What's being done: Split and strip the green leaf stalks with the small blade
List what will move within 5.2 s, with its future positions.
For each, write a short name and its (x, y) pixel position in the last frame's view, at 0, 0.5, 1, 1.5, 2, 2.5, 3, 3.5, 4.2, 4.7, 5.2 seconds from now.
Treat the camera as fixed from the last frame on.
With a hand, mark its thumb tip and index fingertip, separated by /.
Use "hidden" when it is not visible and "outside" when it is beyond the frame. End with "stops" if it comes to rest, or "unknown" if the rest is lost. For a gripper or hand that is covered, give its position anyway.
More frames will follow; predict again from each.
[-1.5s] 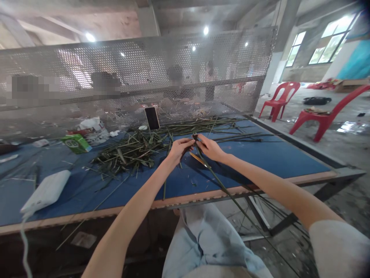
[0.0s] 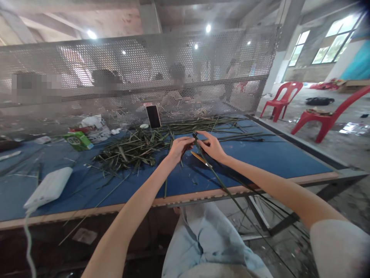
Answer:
left hand: (197, 139)/(195, 141) (195, 138)/(193, 139) (191, 136)/(190, 137) (191, 135)/(189, 136) (193, 135)/(191, 136) (196, 137)/(195, 139) (194, 137)/(194, 138) (195, 139)/(195, 140) (195, 146)/(202, 142) (195, 144)/(199, 143) (192, 144)/(197, 142)
right hand: (198, 141)/(195, 132) (198, 144)/(194, 131) (197, 148)/(190, 136) (195, 147)/(190, 142) (195, 149)/(189, 148) (196, 144)/(192, 137) (196, 144)/(191, 136) (198, 144)/(194, 139) (198, 141)/(201, 141) (198, 140)/(201, 144) (197, 143)/(202, 146)

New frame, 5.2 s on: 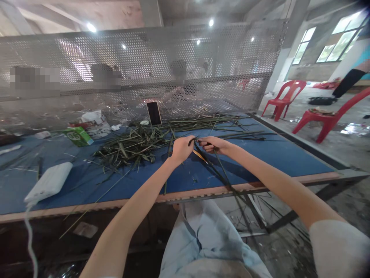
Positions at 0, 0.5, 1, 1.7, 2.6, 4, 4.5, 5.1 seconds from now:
left hand: (193, 141)/(197, 140) (195, 142)/(200, 141) (200, 142)/(200, 140) (200, 140)/(200, 142) (196, 139)/(197, 139) (191, 132)/(190, 133) (199, 138)/(197, 139) (199, 136)/(196, 138)
right hand: (197, 140)/(202, 144) (199, 138)/(203, 143) (198, 139)/(198, 141) (200, 139)/(199, 140) (203, 132)/(208, 141) (206, 131)/(207, 132) (204, 130)/(200, 130) (198, 136)/(199, 136)

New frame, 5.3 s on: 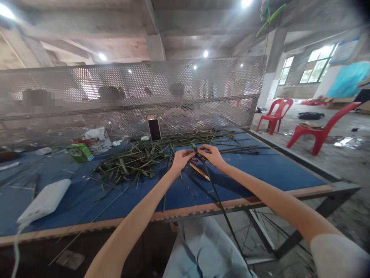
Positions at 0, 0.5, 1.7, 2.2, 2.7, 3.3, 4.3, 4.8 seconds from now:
left hand: (199, 152)/(196, 153) (198, 151)/(196, 153) (199, 154)/(197, 155) (196, 152)/(195, 153) (196, 151)/(195, 153) (194, 150)/(193, 151) (190, 148)/(190, 150) (191, 148)/(189, 149)
right hand: (198, 152)/(197, 151) (196, 152)/(196, 151) (196, 158)/(198, 157) (195, 157)/(194, 143) (195, 157)/(193, 145) (195, 158)/(193, 147) (196, 166)/(189, 150) (194, 160)/(193, 153)

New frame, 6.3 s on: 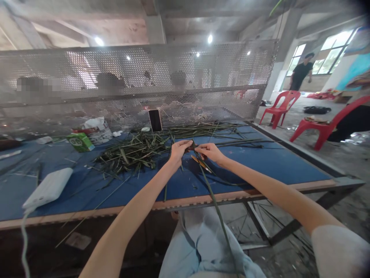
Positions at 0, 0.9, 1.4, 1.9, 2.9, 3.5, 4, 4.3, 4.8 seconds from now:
dark green leaf stalk: hidden hidden hidden (243, 141) (295, 142) hidden hidden hidden hidden
right hand: (195, 149)/(199, 155) (189, 147)/(193, 153) (190, 154)/(197, 162) (244, 137)/(246, 138) (273, 121)/(278, 121) unknown

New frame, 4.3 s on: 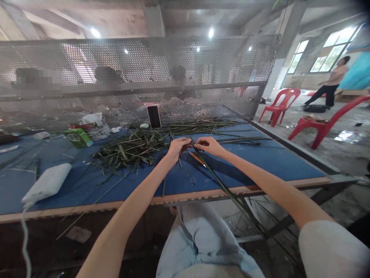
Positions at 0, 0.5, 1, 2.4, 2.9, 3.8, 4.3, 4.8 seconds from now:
long split green leaf stalk: (205, 161) (204, 160) (203, 160) (204, 159) (204, 158) (201, 159) (198, 160) (197, 159)

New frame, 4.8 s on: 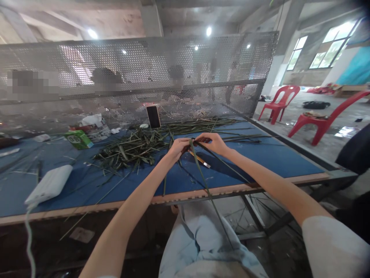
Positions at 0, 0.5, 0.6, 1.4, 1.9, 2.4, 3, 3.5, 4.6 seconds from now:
long split green leaf stalk: (197, 158) (196, 159) (196, 159) (194, 157) (194, 158) (195, 158) (200, 158) (207, 156) (203, 156)
right hand: (197, 143)/(195, 142) (197, 141)/(196, 142) (196, 140)/(196, 141) (195, 138)/(199, 146) (198, 134)/(200, 144) (210, 123)/(206, 134) (196, 140)/(195, 143) (197, 139)/(198, 143) (212, 120)/(209, 125)

